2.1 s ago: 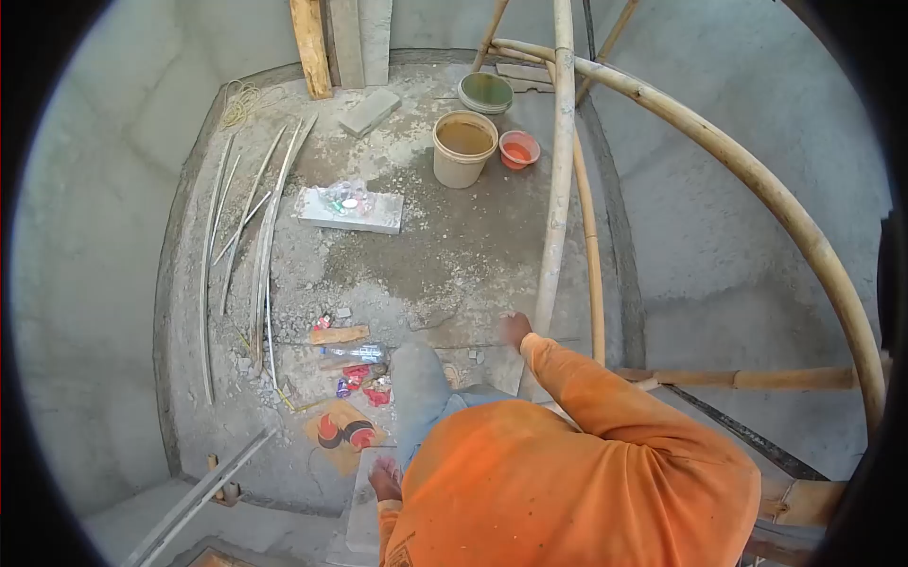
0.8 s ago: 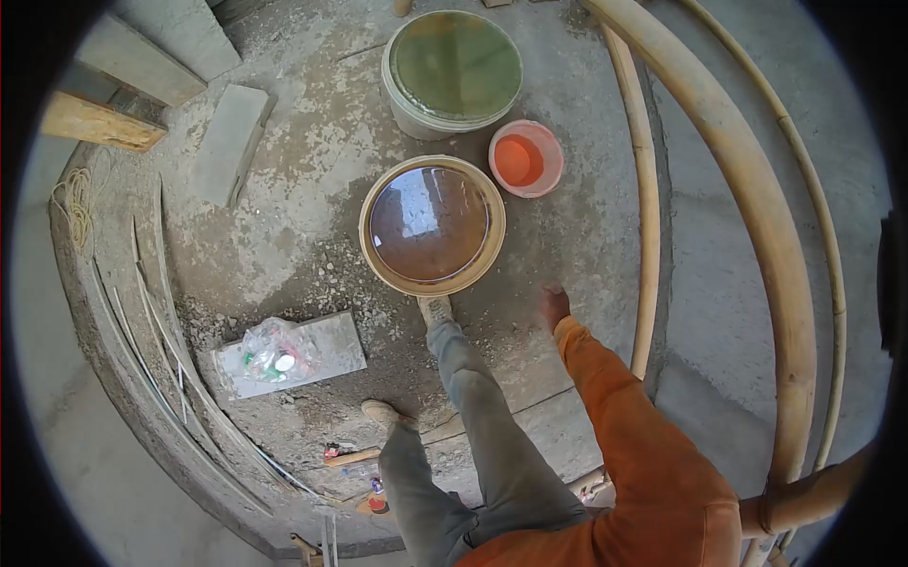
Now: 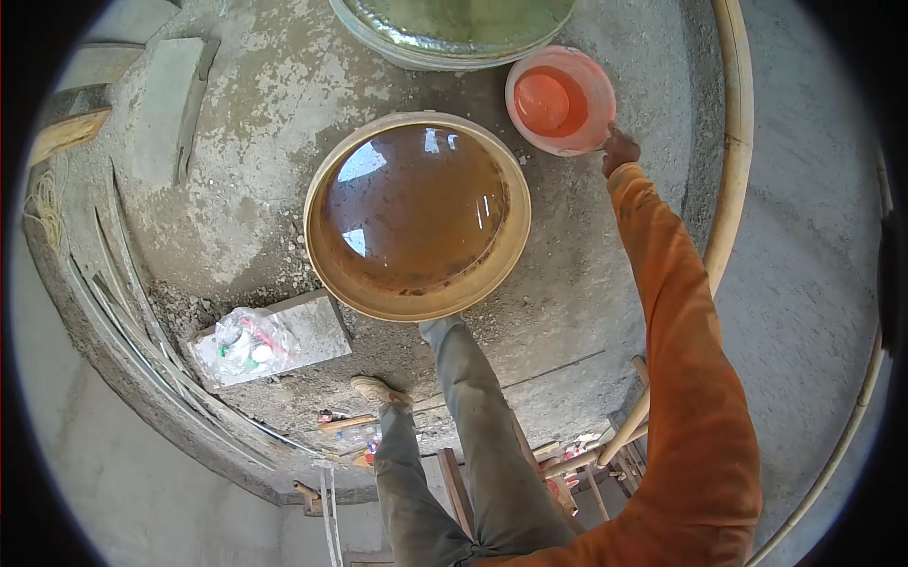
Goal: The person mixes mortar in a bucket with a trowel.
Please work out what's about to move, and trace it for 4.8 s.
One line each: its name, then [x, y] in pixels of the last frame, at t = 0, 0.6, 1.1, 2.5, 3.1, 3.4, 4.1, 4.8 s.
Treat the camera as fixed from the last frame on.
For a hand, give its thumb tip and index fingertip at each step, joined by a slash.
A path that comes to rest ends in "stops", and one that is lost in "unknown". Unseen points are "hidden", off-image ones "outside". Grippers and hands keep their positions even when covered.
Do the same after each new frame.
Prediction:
small orange plastic bucket: [560, 101] [619, 366] [394, 387] [401, 217] [400, 218] [409, 211] [401, 216] [399, 299]
left hand: [399, 543]/[396, 536] [341, 508]/[340, 495] [366, 505]/[354, 476] [436, 321]/[420, 278] [377, 402]/[346, 354] [330, 530]/[316, 510] [390, 566]/[380, 552] outside/[392, 562]
right hand: [612, 122]/[616, 129] [701, 390]/[698, 344] [547, 565]/[545, 533] [491, 272]/[482, 235] [456, 260]/[449, 254] [447, 231]/[444, 233] [444, 216]/[447, 223] [417, 379]/[413, 387]

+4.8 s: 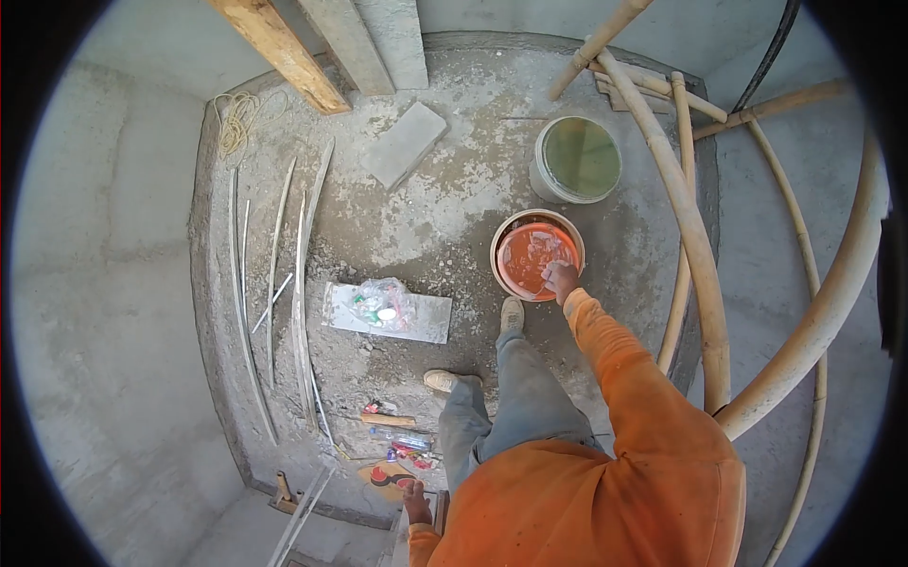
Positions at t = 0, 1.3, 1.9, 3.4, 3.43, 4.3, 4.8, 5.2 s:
small orange plastic bucket: [536, 261] [369, 409] [385, 537] outside outside outside outside outside
left hand: [421, 483]/[417, 479] [502, 565]/[506, 562] outside outside outside outside outside outside
right hand: [548, 264]/[546, 266] [352, 438]/[355, 439] [377, 564]/[378, 564] outside outside outside outside outside

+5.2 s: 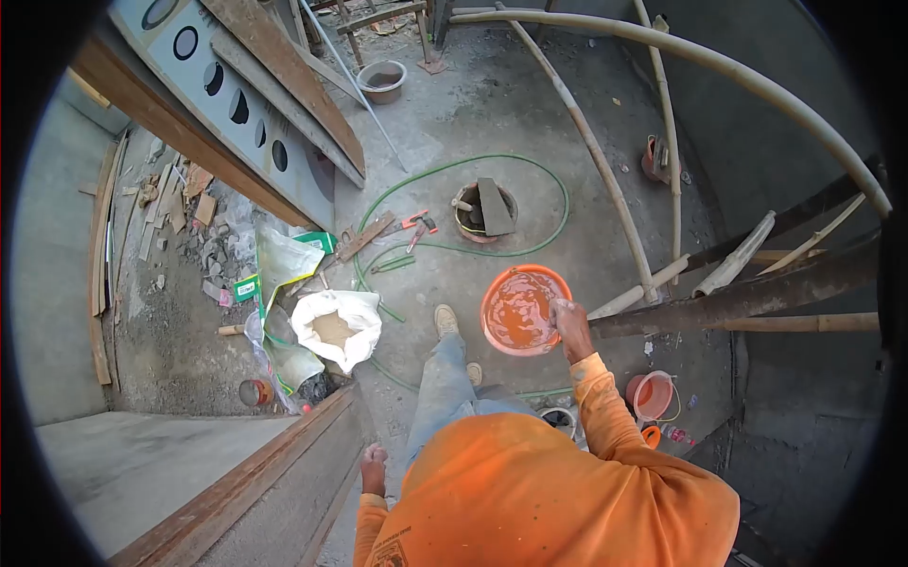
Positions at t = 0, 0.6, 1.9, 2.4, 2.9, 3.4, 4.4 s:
small orange plastic bucket: [526, 309] [557, 218] [536, 189] stops
tapered plastering float: [495, 207] [495, 207] [495, 207] [495, 211] [490, 186] [438, 183] [463, 213]
wooden-handled masonry trowel: [467, 207] [467, 207] [467, 207] [467, 207] [463, 207] [458, 206] [495, 214]
left hand: [381, 449]/[381, 445] [408, 319]/[405, 322] [474, 216]/[477, 217] [491, 215]/[496, 216] [479, 189]/[487, 187] [425, 192]/[433, 189] [451, 215]/[457, 215]
right hand: [554, 304]/[553, 316] [577, 199]/[576, 211] [549, 176]/[552, 180] [517, 227]/[515, 232] [516, 209]/[513, 213] [460, 210]/[461, 202] [509, 213]/[509, 214]

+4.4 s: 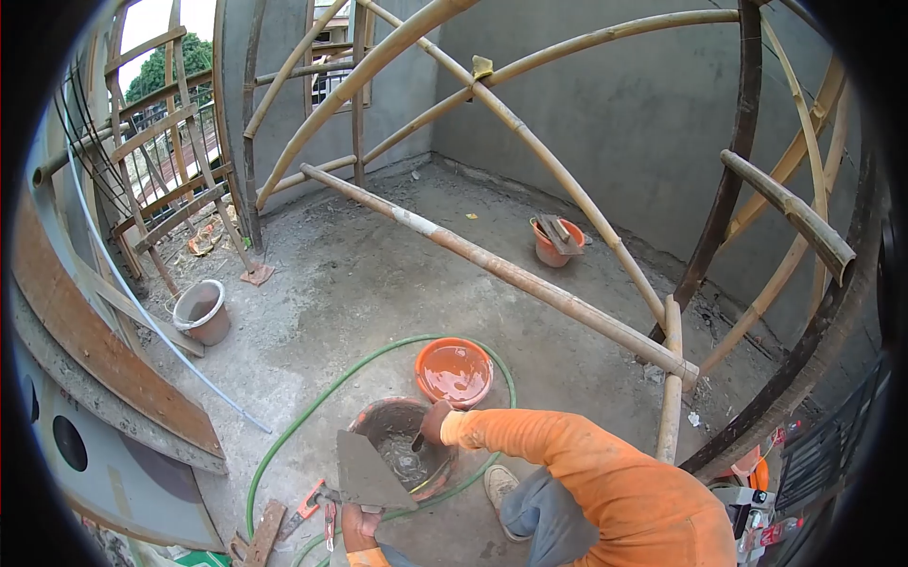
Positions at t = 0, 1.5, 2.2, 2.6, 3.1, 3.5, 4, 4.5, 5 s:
tapered plastering float: [369, 472] [389, 466] [396, 466] [402, 469] [394, 463] [393, 471] [390, 469] [389, 473] [393, 478]
wooden-handled masonry trowel: [418, 442] [410, 483] [411, 467] [410, 448] [421, 483] [411, 450] [409, 473] [414, 470] [413, 457]
left hand: [352, 486]/[361, 478] [377, 472]/[392, 469] [380, 475]/[395, 472] [387, 475]/[402, 474] [381, 472]/[397, 469] [380, 480]/[392, 476] [377, 481]/[392, 476] [374, 488]/[392, 481] [379, 490]/[393, 484]
right hand: [439, 432]/[440, 431] [453, 458]/[459, 445] [455, 448]/[460, 436] [452, 439]/[457, 429] [475, 456]/[481, 441] [454, 441]/[458, 430] [459, 452]/[464, 439] [468, 448]/[471, 435] [453, 444]/[457, 434]

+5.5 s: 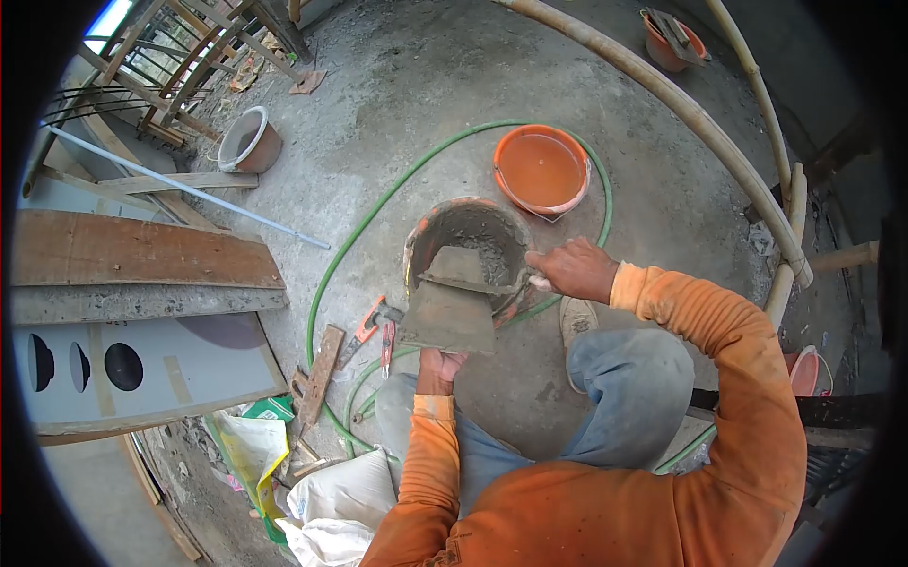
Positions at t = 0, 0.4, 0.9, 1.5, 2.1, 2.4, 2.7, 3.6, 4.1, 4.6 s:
tapered plastering float: [450, 302] [441, 305] [454, 307] [454, 293] [450, 298] [458, 299] [458, 315] [435, 299] [421, 317] [422, 313]
wooden-handled masonry trowel: [480, 286] [481, 267] [490, 266] [469, 304] [496, 271] [496, 295] [496, 255] [491, 309] [502, 260] [514, 255]
left hand: [432, 318]/[452, 310] [427, 320]/[448, 310] [435, 321]/[454, 313] [438, 305]/[455, 298] [432, 297]/[426, 281] [444, 300]/[441, 288] [444, 317]/[434, 296] [425, 294]/[420, 275] [408, 314]/[400, 294] [404, 318]/[399, 288]
right hand: [539, 281]/[547, 265] [541, 266]/[545, 248] [543, 267]/[547, 251] [535, 293]/[541, 273] [566, 266]/[572, 244] [569, 286]/[575, 261] [548, 255]/[554, 238] [566, 289]/[561, 264] [566, 248]/[568, 230] [572, 248]/[576, 232]

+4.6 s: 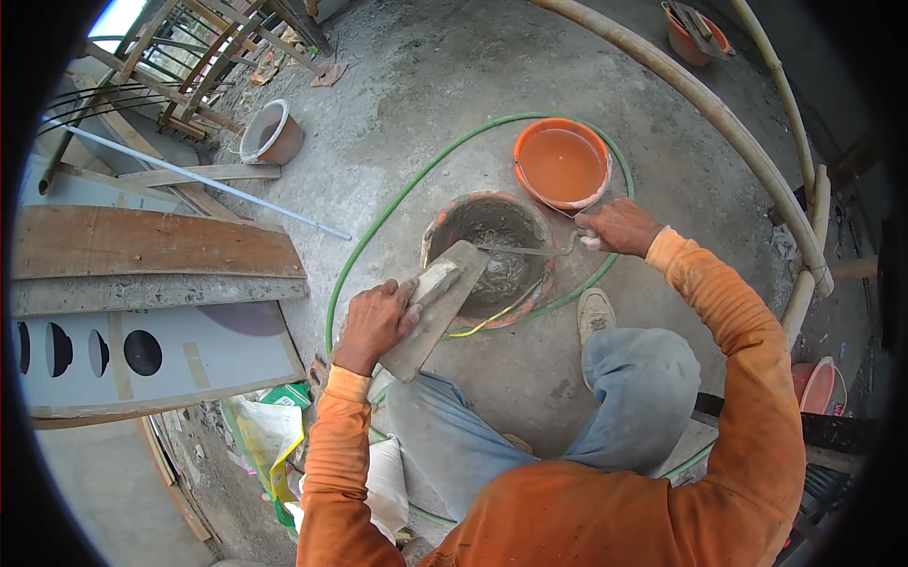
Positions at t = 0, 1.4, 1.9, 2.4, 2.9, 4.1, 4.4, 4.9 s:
tapered plastering float: [434, 308] [448, 305] [426, 303] [415, 269] [414, 239] [390, 239] [378, 239] [375, 240]
wooden-handled masonry trowel: [529, 251] [515, 246] [509, 238] [502, 241] [497, 194] [457, 229] [491, 245] [486, 231]
left hand: [416, 312]/[413, 282] [426, 311]/[420, 288] [405, 305]/[400, 283] [397, 279]/[376, 256] [428, 273]/[406, 268] [434, 261]/[401, 273] [423, 256]/[391, 272] [418, 257]/[388, 274]
right hand: [588, 246]/[593, 230] [562, 252]/[569, 240] [576, 257]/[585, 245] [578, 261]/[584, 245] [569, 233]/[581, 240] [521, 252]/[540, 245] [542, 264]/[560, 255] [548, 258]/[560, 247]

